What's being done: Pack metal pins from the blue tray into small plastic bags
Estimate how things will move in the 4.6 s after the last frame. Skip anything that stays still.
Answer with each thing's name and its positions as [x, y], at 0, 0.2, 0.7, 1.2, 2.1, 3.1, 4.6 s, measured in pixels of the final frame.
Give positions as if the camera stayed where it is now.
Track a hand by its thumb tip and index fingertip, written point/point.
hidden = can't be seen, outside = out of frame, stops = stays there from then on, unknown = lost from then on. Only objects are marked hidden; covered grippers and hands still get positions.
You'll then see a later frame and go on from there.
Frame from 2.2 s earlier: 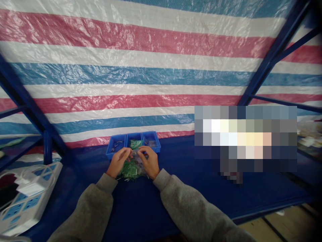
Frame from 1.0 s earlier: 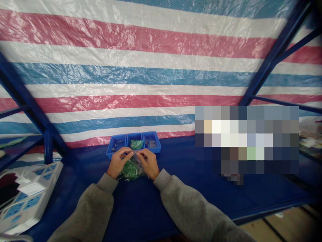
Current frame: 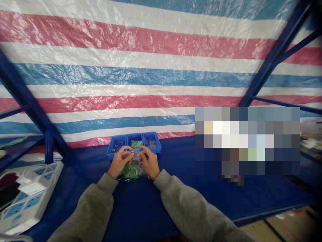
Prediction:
small clear plastic bag: [135, 153] [134, 154] [135, 154] [146, 147] hidden hidden hidden
left hand: [133, 155]/[132, 151] [131, 153]/[131, 151] [129, 151]/[130, 150] [129, 151]/[130, 151] [130, 180]/[126, 159] [134, 175]/[131, 157] [131, 152]/[133, 150]
right hand: [141, 153]/[138, 148] [140, 155]/[135, 152] [139, 153]/[140, 155] [150, 145]/[147, 146] [143, 179]/[148, 158] [141, 169]/[145, 156] [140, 150]/[140, 151]

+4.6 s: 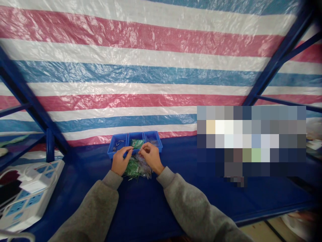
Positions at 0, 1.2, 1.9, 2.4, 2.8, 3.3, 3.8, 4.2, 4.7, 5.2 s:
left hand: [132, 151]/[134, 149] [132, 154]/[133, 155] [133, 156]/[133, 156] [132, 155]/[132, 156] [133, 155]/[133, 155] [132, 155]/[133, 154] [132, 155]/[133, 154] [131, 154]/[131, 153] [134, 156]/[136, 152] [133, 156]/[132, 153]
right hand: [141, 149]/[141, 150] [139, 153]/[138, 153] [141, 151]/[141, 158] [141, 152]/[139, 153] [141, 152]/[141, 153] [142, 152]/[141, 153] [140, 153]/[139, 154] [141, 152]/[139, 154] [144, 150]/[141, 152] [137, 156]/[136, 158]

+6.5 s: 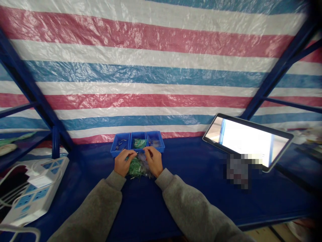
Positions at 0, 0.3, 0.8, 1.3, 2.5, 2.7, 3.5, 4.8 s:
left hand: [136, 154]/[136, 154] [133, 153]/[135, 149] [136, 154]/[135, 148] [136, 152]/[135, 152] [136, 154]/[135, 149] [136, 153]/[135, 149] [136, 153]/[138, 150] [134, 151]/[135, 150]
right hand: [148, 149]/[144, 150] [145, 151]/[142, 153] [142, 153]/[140, 154] [143, 152]/[141, 153] [139, 156]/[138, 158] [141, 154]/[140, 157] [146, 150]/[144, 157] [143, 152]/[140, 153]

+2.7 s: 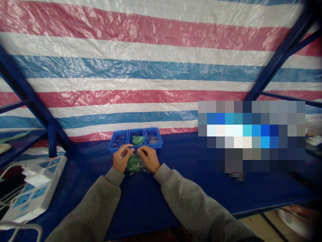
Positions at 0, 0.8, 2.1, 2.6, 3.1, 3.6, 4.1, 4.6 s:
left hand: [134, 150]/[133, 146] [134, 150]/[135, 147] [132, 148]/[132, 147] [134, 151]/[134, 148] [132, 149]/[131, 146] [129, 146]/[129, 146] [134, 150]/[134, 149] [131, 149]/[132, 146]
right hand: [139, 150]/[138, 153] [143, 147]/[141, 154] [141, 149]/[138, 150] [144, 146]/[140, 148] [141, 149]/[139, 152] [142, 148]/[139, 150] [144, 146]/[141, 148] [141, 148]/[138, 150]

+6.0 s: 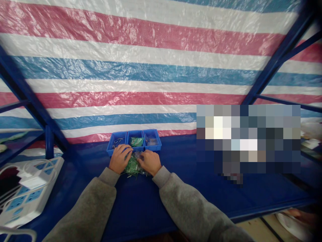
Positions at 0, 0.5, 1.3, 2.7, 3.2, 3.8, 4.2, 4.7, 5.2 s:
small clear plastic bag: hidden hidden [139, 156] [135, 154] [137, 154] [137, 154] [134, 150] [137, 153] [137, 154]
left hand: [132, 152]/[134, 151] [132, 153]/[134, 152] [131, 152]/[134, 151] [132, 152]/[132, 151] [134, 154]/[134, 152] [132, 154]/[133, 153] [131, 151]/[128, 145] [133, 152]/[133, 151] [134, 154]/[133, 156]
right hand: [138, 159]/[141, 158] [139, 157]/[140, 159] [138, 157]/[140, 157] [137, 153]/[135, 154] [137, 152]/[136, 154] [138, 152]/[138, 149] [141, 154]/[136, 146] [141, 150]/[138, 151] [140, 150]/[138, 151]

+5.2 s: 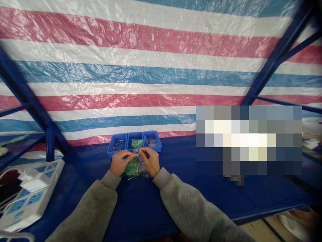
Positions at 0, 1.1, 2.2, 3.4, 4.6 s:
left hand: [135, 156]/[134, 157] [132, 153]/[131, 157] [131, 151]/[134, 151] [135, 154]/[135, 153] [132, 151]/[132, 151]

